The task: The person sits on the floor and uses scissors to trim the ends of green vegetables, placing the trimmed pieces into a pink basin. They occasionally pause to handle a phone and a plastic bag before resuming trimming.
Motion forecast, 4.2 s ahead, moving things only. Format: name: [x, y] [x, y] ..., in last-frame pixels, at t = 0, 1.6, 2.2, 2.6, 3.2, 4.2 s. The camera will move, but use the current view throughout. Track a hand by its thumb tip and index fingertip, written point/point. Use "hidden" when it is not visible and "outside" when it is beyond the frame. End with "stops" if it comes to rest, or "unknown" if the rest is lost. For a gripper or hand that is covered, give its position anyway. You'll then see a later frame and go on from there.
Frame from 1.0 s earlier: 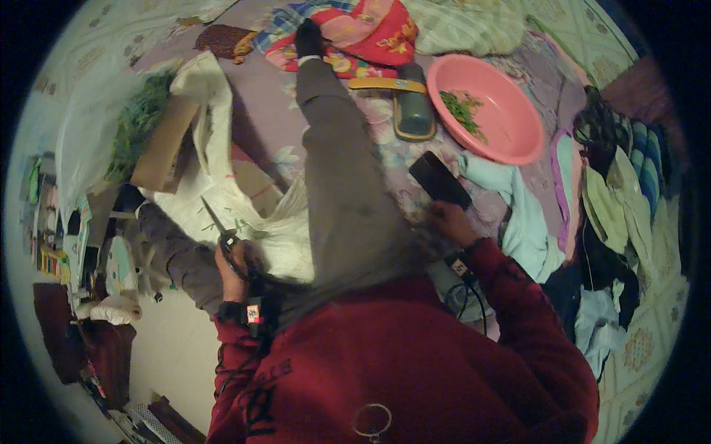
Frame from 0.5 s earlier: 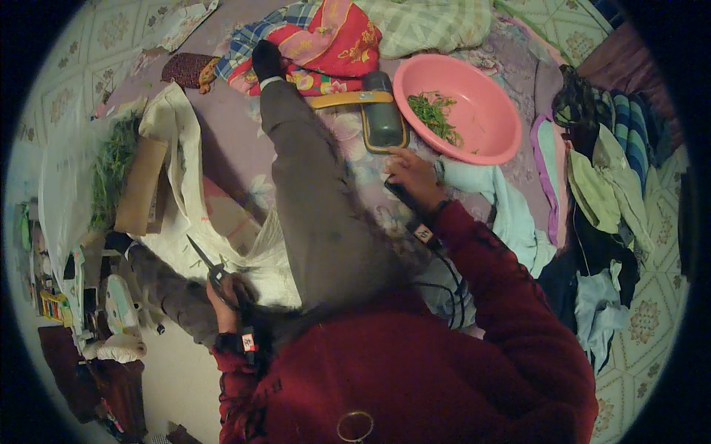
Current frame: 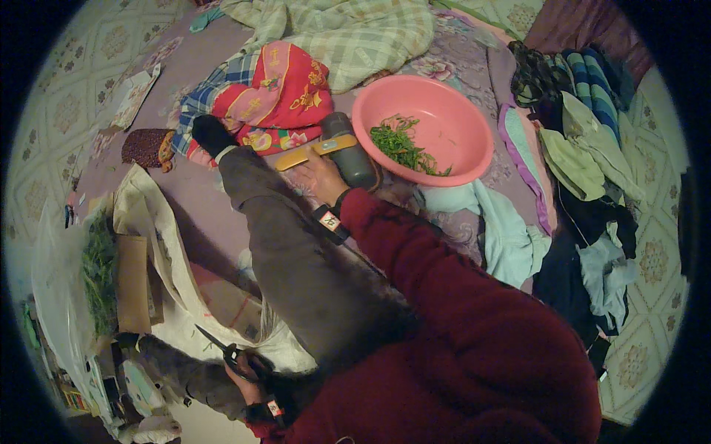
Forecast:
gray water bottle with yellow strap: [348, 151] [528, 177] [522, 197] stops
right hand: [309, 148]/[302, 149] [528, 183]/[520, 176] [512, 211]/[497, 213] [396, 210]/[388, 205] [313, 183]/[311, 177] [288, 174]/[284, 158]

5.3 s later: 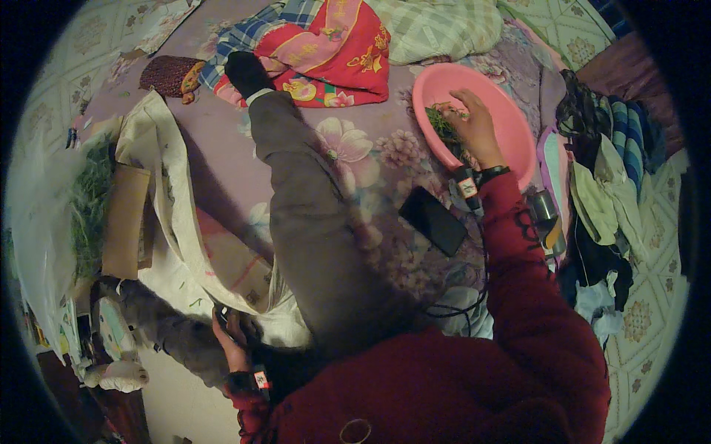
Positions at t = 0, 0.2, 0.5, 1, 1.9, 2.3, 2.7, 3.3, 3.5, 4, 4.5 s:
black scissors: [222, 312] [216, 310] [212, 312] [217, 320] [213, 315] [212, 316] [214, 313] [207, 316] [205, 318] stops
left hand: [227, 310]/[226, 305] [230, 313]/[224, 303] [225, 314]/[218, 303] [227, 318]/[217, 310] [226, 318]/[221, 309] [226, 318]/[219, 309] [226, 315]/[216, 303] [222, 318]/[214, 306] [219, 321]/[215, 310] [219, 319]/[209, 306] [216, 322]/[215, 311]
right hand: [444, 109]/[446, 94] [380, 131]/[375, 118] [317, 131]/[315, 116] [292, 128]/[288, 126] [481, 135]/[481, 124] [367, 175]/[371, 162] [351, 174]/[351, 171] [479, 140]/[479, 132] [466, 158]/[465, 147] [436, 239]/[443, 204] [449, 232]/[455, 206]

